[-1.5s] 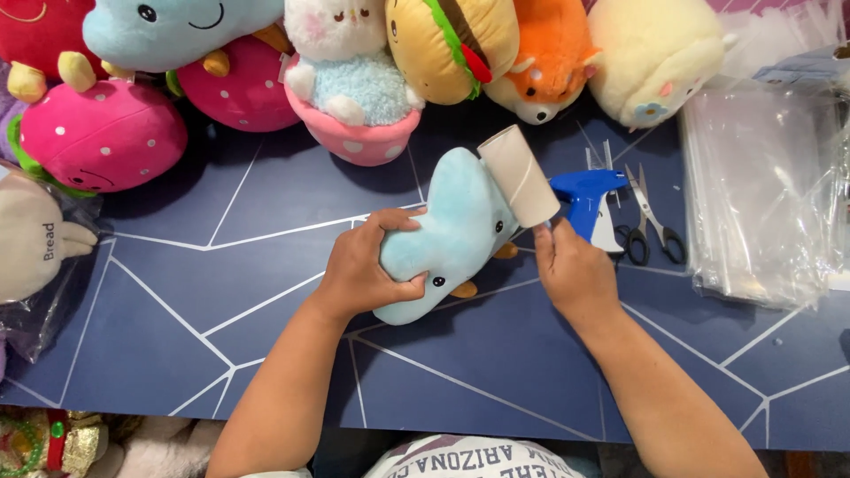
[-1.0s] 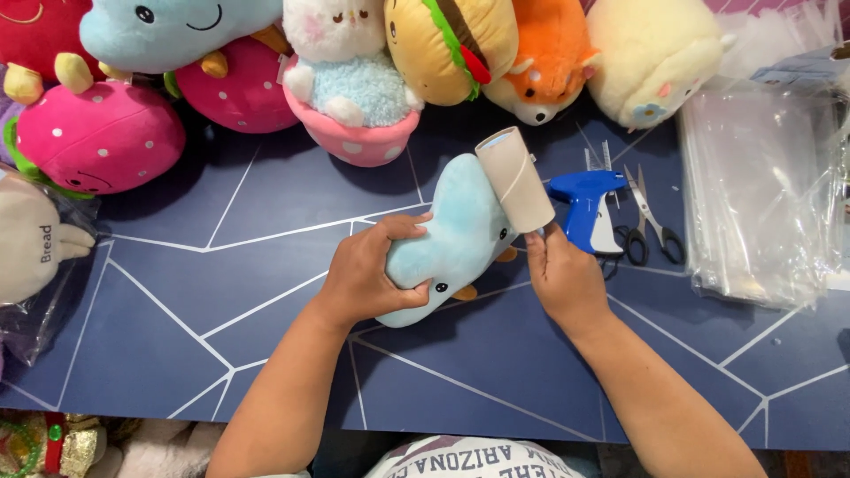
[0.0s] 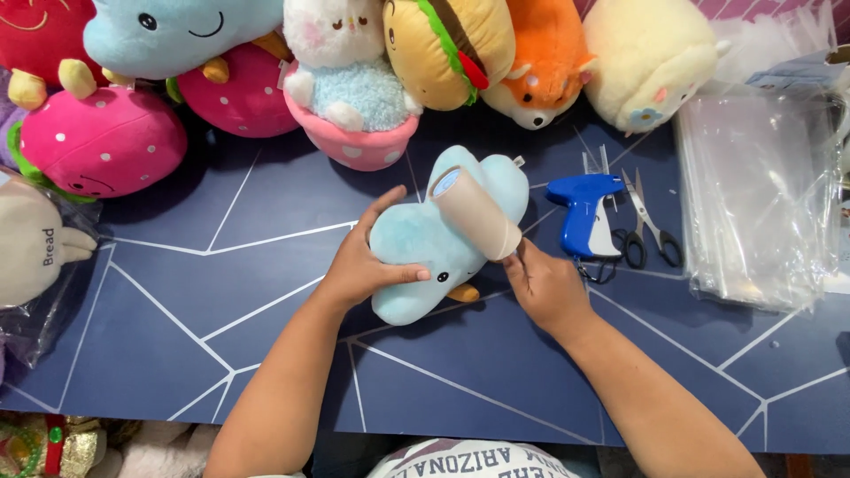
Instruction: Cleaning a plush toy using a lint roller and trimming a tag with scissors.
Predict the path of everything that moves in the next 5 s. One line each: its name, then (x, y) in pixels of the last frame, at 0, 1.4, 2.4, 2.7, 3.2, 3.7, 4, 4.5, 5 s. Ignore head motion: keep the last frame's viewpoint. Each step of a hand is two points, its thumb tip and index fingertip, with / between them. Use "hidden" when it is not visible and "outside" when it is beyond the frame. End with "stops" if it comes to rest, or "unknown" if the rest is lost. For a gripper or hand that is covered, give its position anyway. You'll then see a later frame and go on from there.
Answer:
light blue cloud plush toy: (444, 239) (438, 230) (438, 226) (437, 227) (438, 229) (441, 230) (440, 217) (438, 228) (439, 230)
lint roller with blue handle: (478, 216) (504, 192) (490, 200) (484, 207) (489, 200) (506, 191) (450, 247) (464, 228) (477, 215)
left hand: (428, 279)/(394, 187) (427, 260)/(419, 212) (424, 260)/(414, 208) (424, 262)/(415, 212) (427, 263)/(416, 212) (424, 266)/(416, 213) (425, 263)/(414, 215) (421, 268)/(413, 200) (416, 267)/(411, 198)
right hand: (504, 256)/(512, 251) (516, 243)/(527, 229) (507, 250)/(517, 244) (503, 252)/(515, 239) (509, 247)/(520, 233) (521, 238)/(527, 228) (479, 280)/(491, 270) (489, 269)/(502, 247) (495, 258)/(508, 243)

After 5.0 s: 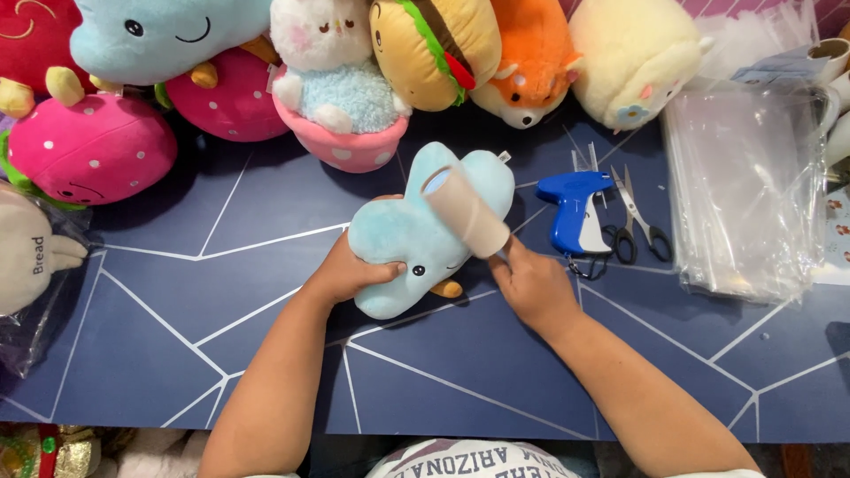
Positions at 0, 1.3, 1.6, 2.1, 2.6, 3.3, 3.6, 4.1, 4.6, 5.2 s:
light blue cloud plush toy: (430, 231) (417, 220) (413, 229) (421, 224) (461, 281) (446, 304) (446, 332) (387, 227) (398, 219) (412, 231)
lint roller with blue handle: (469, 215) (418, 271) (447, 242) (550, 160) (508, 177) (504, 172) (498, 176) (443, 220) (428, 246) (476, 183)
left hand: (408, 268)/(402, 199) (364, 215)/(381, 223) (364, 219)/(379, 224) (357, 263)/(381, 207) (435, 290)/(415, 239) (416, 251)/(403, 246) (442, 303)/(458, 267) (371, 210)/(347, 184) (398, 238)/(342, 181) (416, 248)/(352, 179)
right hand: (487, 257)/(501, 242) (466, 298)/(471, 287) (479, 284)/(489, 271) (543, 206)/(543, 231) (531, 220)/(518, 260) (514, 224)/(501, 228) (509, 228)/(495, 227) (479, 273)/(480, 247) (469, 287)/(474, 260) (500, 249)/(503, 232)

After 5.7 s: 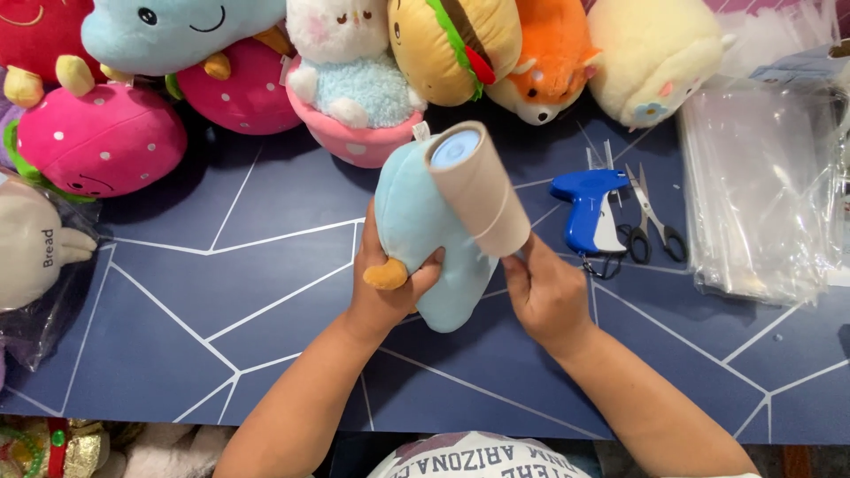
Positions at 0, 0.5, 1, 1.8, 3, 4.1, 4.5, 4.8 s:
light blue cloud plush toy: (436, 235) (432, 225) (422, 218) (413, 214) (390, 210) (403, 253) (405, 262) (407, 248)
lint roller with blue handle: (481, 193) (446, 235) (437, 242) (425, 294) (430, 291) (459, 275) (451, 301) (449, 278)
left hand: (441, 249)/(375, 178) (426, 242)/(376, 170) (400, 233)/(364, 183) (384, 202)/(354, 175) (348, 206)/(353, 182) (370, 224)/(386, 217) (374, 226)/(395, 216) (375, 219)/(382, 182)
right hand: (506, 259)/(518, 233) (481, 280)/(494, 256) (478, 281)/(486, 266) (484, 290)/(489, 284) (494, 269)/(513, 298) (517, 251)/(532, 287) (507, 260)/(527, 290) (512, 252)/(531, 286)

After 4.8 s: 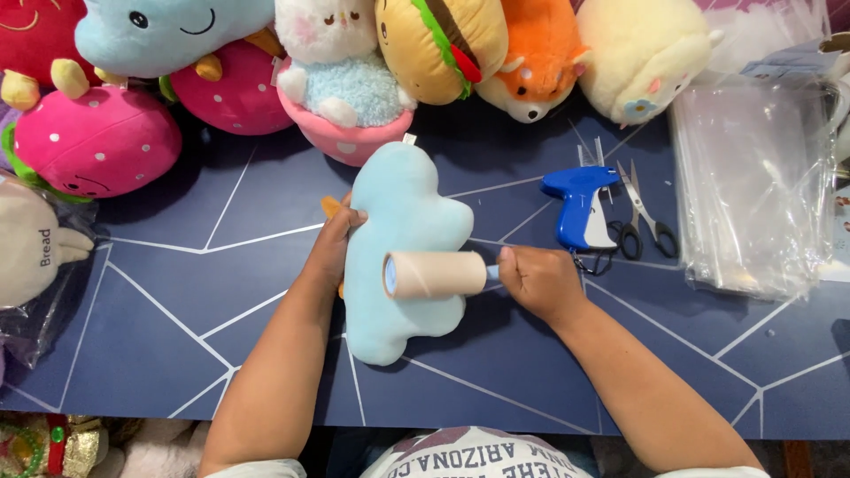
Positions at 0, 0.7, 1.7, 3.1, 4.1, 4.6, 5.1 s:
light blue cloud plush toy: (398, 246) (415, 255) (401, 251) (419, 278) (395, 246) (409, 249) (421, 266)
lint roller with blue handle: (440, 275) (449, 252) (421, 326) (439, 236) (436, 314) (436, 279) (462, 222)
left hand: (366, 217)/(373, 181) (359, 211)/(377, 164) (350, 204)/(366, 168) (372, 231)/(379, 182) (347, 204)/(358, 166) (351, 212)/(367, 170) (376, 227)/(395, 183)
right hand: (501, 249)/(521, 282) (511, 248)/(527, 280) (483, 278)/(507, 300) (517, 244)/(541, 279) (491, 271)/(518, 291) (502, 255)/(521, 288) (542, 233)/(550, 273)

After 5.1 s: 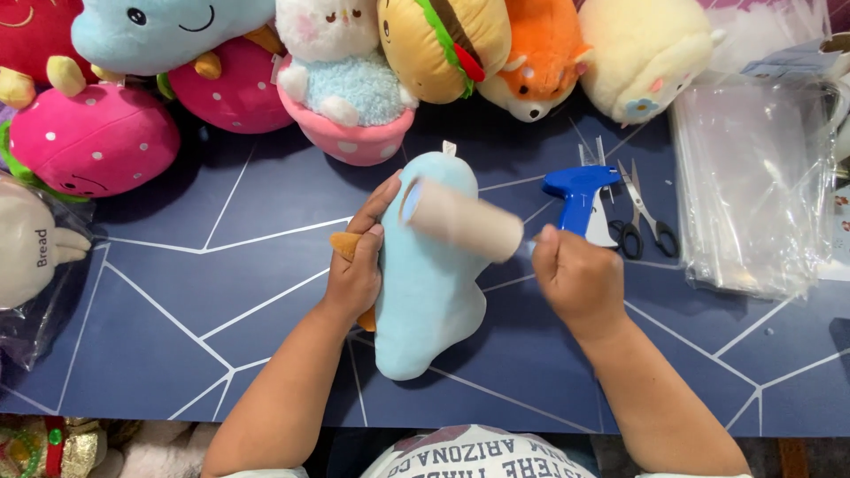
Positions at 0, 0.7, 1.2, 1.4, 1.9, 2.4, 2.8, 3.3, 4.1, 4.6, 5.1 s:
light blue cloud plush toy: (425, 266) (430, 272) (398, 241) (392, 242) (393, 241) (393, 235) (392, 231) (393, 229) (402, 244) (437, 279) (430, 278)
lint roller with blue handle: (465, 220) (443, 256) (433, 294) (450, 220) (441, 267) (415, 312) (402, 334) (433, 245) (470, 204) (467, 217) (448, 279)
left hand: (379, 226)/(398, 182) (371, 224)/(388, 184) (334, 203)/(343, 168) (328, 199)/(339, 167) (332, 203)/(344, 173) (333, 212)/(341, 176) (332, 208)/(338, 167) (333, 207)/(341, 165) (340, 206)/(350, 168) (362, 232)/(398, 180) (347, 222)/(401, 179)
right hand: (546, 232)/(553, 272) (515, 247)/(536, 281) (490, 262)/(516, 285) (509, 231)/(522, 270) (501, 253)/(522, 283) (475, 277)/(501, 298) (470, 294)/(499, 312) (499, 243)/(517, 272) (533, 225)/(541, 261) (535, 231)/(552, 267) (517, 251)/(535, 286)

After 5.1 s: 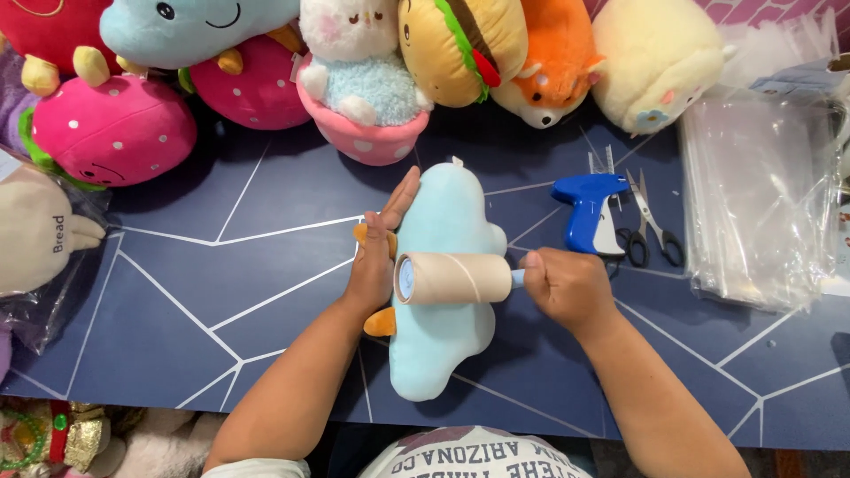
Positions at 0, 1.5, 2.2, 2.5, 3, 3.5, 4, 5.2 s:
light blue cloud plush toy: (442, 276) (406, 249) (420, 269) (424, 271) (421, 262) (410, 253) (422, 271) (425, 282)
lint roller with blue handle: (457, 279) (456, 232) (487, 203) (446, 267) (432, 289) (413, 325) (443, 257) (465, 225)
left hand: (365, 217)/(418, 178) (321, 185)/(366, 150) (362, 192)/(406, 168) (364, 198)/(406, 176) (357, 194)/(396, 173) (348, 187)/(385, 161) (361, 200)/(397, 175) (377, 204)/(418, 183)
right hand: (527, 254)/(543, 290) (516, 246)/(523, 282) (541, 225)/(546, 266) (509, 257)/(524, 294) (500, 273)/(518, 304) (478, 297)/(501, 316) (505, 264)/(516, 285) (524, 249)/(535, 276)

